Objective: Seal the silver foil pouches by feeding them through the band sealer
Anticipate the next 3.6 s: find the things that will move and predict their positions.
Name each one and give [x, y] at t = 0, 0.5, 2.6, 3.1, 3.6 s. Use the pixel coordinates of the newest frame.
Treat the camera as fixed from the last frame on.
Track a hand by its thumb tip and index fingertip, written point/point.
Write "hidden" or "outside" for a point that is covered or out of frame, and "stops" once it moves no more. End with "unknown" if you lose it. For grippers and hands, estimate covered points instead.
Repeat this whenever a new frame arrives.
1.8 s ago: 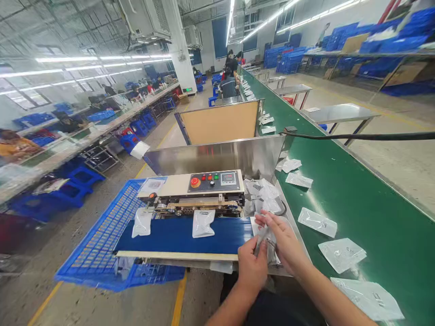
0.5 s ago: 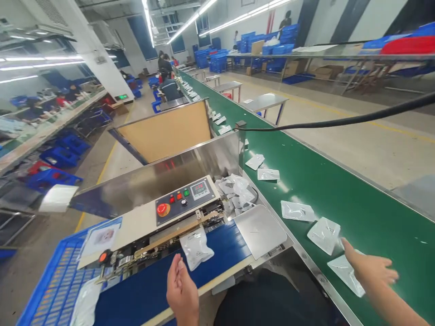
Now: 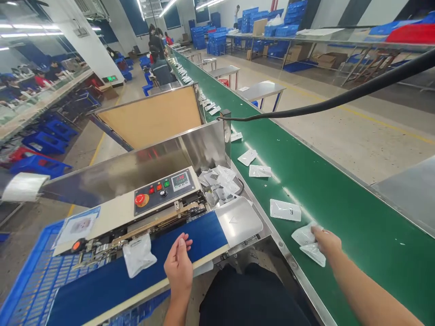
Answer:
silver foil pouch: hidden hidden [229, 235] [229, 235] [207, 231]
silver foil pouch: hidden hidden [208, 229] [191, 234] [154, 253]
silver foil pouch: [285, 210] hidden [126, 270] stops
left hand: [181, 240]/[184, 236] [196, 250]/[199, 247] [209, 218]/[213, 233] [182, 230]/[185, 231] [205, 224]/[213, 223]

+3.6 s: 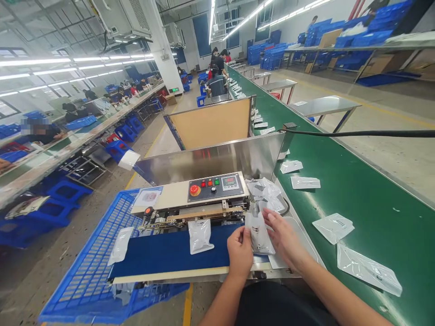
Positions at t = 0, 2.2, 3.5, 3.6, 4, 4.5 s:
silver foil pouch: [260, 234] [147, 234] hidden hidden hidden hidden
silver foil pouch: [368, 269] [325, 224] [283, 253] stops
silver foil pouch: [333, 227] [324, 220] [267, 244] [267, 244] [265, 236] [265, 237]
silver foil pouch: [305, 183] [327, 208] [235, 234] [227, 234] [200, 237] [200, 237]
left hand: [251, 228]/[256, 230] [197, 275]/[197, 280] [226, 230]/[225, 227] [228, 237]/[221, 228] [255, 231]/[264, 239] [257, 227]/[256, 233]
right hand: [266, 215]/[259, 213] [329, 206]/[324, 209] [257, 220]/[258, 221] unknown

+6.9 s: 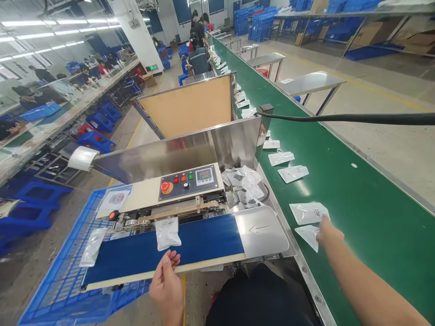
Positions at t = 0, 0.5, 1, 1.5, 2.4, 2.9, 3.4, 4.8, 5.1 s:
silver foil pouch: hidden [275, 235] [267, 245] [247, 243] [226, 224] [189, 230] [189, 230] hidden hidden
silver foil pouch: hidden [247, 221] [221, 242] [176, 250] [111, 254] [111, 254] hidden hidden hidden
silver foil pouch: [294, 173] [294, 173] [294, 173] [294, 173] [294, 173] [297, 195] [300, 211] [238, 265] [238, 265]
silver foil pouch: [281, 158] [281, 158] [281, 158] [281, 158] [281, 158] [281, 158] [296, 194] [251, 232] [237, 243]
silver foil pouch: [271, 144] [271, 144] [271, 144] [271, 144] [271, 144] [271, 144] [271, 144] [214, 225] [189, 233]
left hand: [166, 255]/[170, 252] [228, 233]/[224, 220] [225, 213]/[227, 228] [192, 233]/[194, 227] [219, 211]/[220, 215] [158, 260]/[159, 259] [155, 289]/[158, 291] [203, 215]/[209, 221] [210, 236]/[211, 230]

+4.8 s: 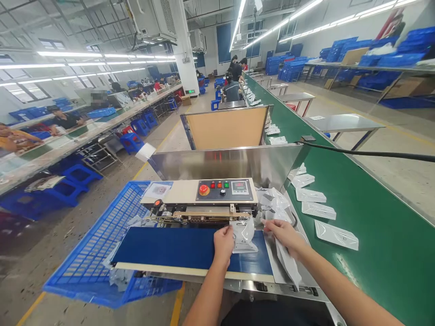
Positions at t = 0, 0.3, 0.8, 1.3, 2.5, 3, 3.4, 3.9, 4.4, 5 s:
silver foil pouch: [290, 267] [290, 267] [290, 267] [290, 267] [257, 234] [217, 232] [217, 232] [217, 232] [217, 232] hidden
silver foil pouch: [283, 252] [275, 254] [270, 244] [247, 232] [188, 215] [188, 215] hidden hidden hidden hidden
silver foil pouch: [243, 235] [220, 235] [220, 235] [220, 235] hidden hidden hidden hidden hidden hidden
silver foil pouch: [336, 235] [336, 235] [336, 235] [336, 235] [336, 235] [367, 251] [391, 263] [413, 274] [300, 273] [300, 273]
silver foil pouch: [318, 210] [318, 210] [318, 210] [318, 210] [318, 210] [318, 210] [342, 250] [354, 270] [300, 272] [300, 272]
silver foil pouch: [311, 195] [311, 195] [311, 195] [311, 195] [311, 195] [311, 195] [311, 195] [365, 228] [281, 241] [229, 235]
left hand: [233, 222]/[235, 230] [241, 242]/[241, 238] [260, 233]/[262, 250] [235, 223]/[235, 228] [249, 219]/[249, 227] [195, 241]/[195, 242] [197, 243]/[197, 245] [222, 246]/[220, 245] [264, 229]/[265, 246] [261, 251]/[252, 237]
right hand: [262, 220]/[266, 230] [263, 220]/[265, 225] [277, 236]/[277, 243] [268, 217]/[271, 222] [263, 218]/[272, 221] unknown

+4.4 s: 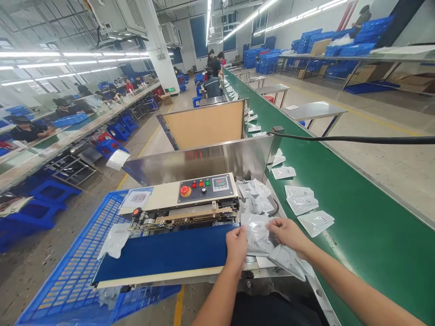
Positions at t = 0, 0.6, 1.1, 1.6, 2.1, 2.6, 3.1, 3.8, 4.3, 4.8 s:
silver foil pouch: [296, 265] [296, 265] [296, 265] [296, 265] [247, 234] [248, 230] [248, 227] [222, 219] stops
silver foil pouch: [281, 256] [281, 256] [256, 240] [229, 230] [192, 235] [192, 235] [192, 235] hidden hidden hidden
silver foil pouch: [258, 232] [213, 234] [213, 234] [213, 234] [213, 234] hidden hidden hidden hidden hidden
silver foil pouch: [316, 222] [316, 222] [316, 222] [316, 222] [316, 222] [316, 222] [316, 222] [316, 222] [333, 256] [349, 289]
silver foil pouch: [302, 205] [302, 205] [302, 205] [302, 205] [302, 205] [302, 205] [302, 205] [302, 205] [302, 205] [338, 265]
silver foil pouch: [299, 192] [299, 192] [299, 192] [299, 192] [299, 192] [299, 192] [299, 192] [299, 192] [299, 192] [342, 246]
left hand: [247, 222]/[250, 237] [243, 244]/[237, 231] [249, 229]/[254, 233] [221, 222]/[223, 226] [245, 229]/[250, 238] [244, 225]/[252, 234] [241, 219]/[241, 233] [185, 237]/[184, 234] [210, 222]/[210, 223] [212, 241]/[212, 241]

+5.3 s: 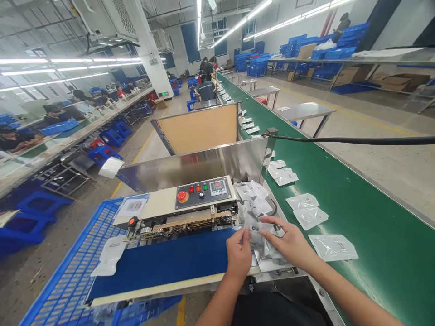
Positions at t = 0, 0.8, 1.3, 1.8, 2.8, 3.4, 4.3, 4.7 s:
silver foil pouch: [273, 261] [273, 261] [273, 261] [273, 261] [247, 247] [247, 246] [219, 240] [219, 240]
silver foil pouch: [268, 246] [268, 246] [237, 240] [236, 234] [169, 248] [169, 248] hidden hidden
silver foil pouch: [254, 228] [222, 237] [189, 243] [189, 243] [189, 243] hidden hidden hidden
silver foil pouch: [333, 246] [333, 246] [333, 246] [333, 246] [333, 246] [333, 246] [333, 246] outside
left hand: [250, 229]/[256, 232] [209, 230]/[209, 232] [232, 230]/[241, 238] [232, 222]/[235, 230] [239, 235]/[247, 237] [246, 231]/[245, 231] [187, 248]/[187, 248] [235, 221]/[234, 222]
right hand: [261, 229]/[260, 221] [240, 217]/[246, 224] [252, 221]/[253, 220] [244, 221]/[253, 227] [260, 231]/[251, 235] [252, 229]/[252, 233] [343, 278]/[340, 283] outside

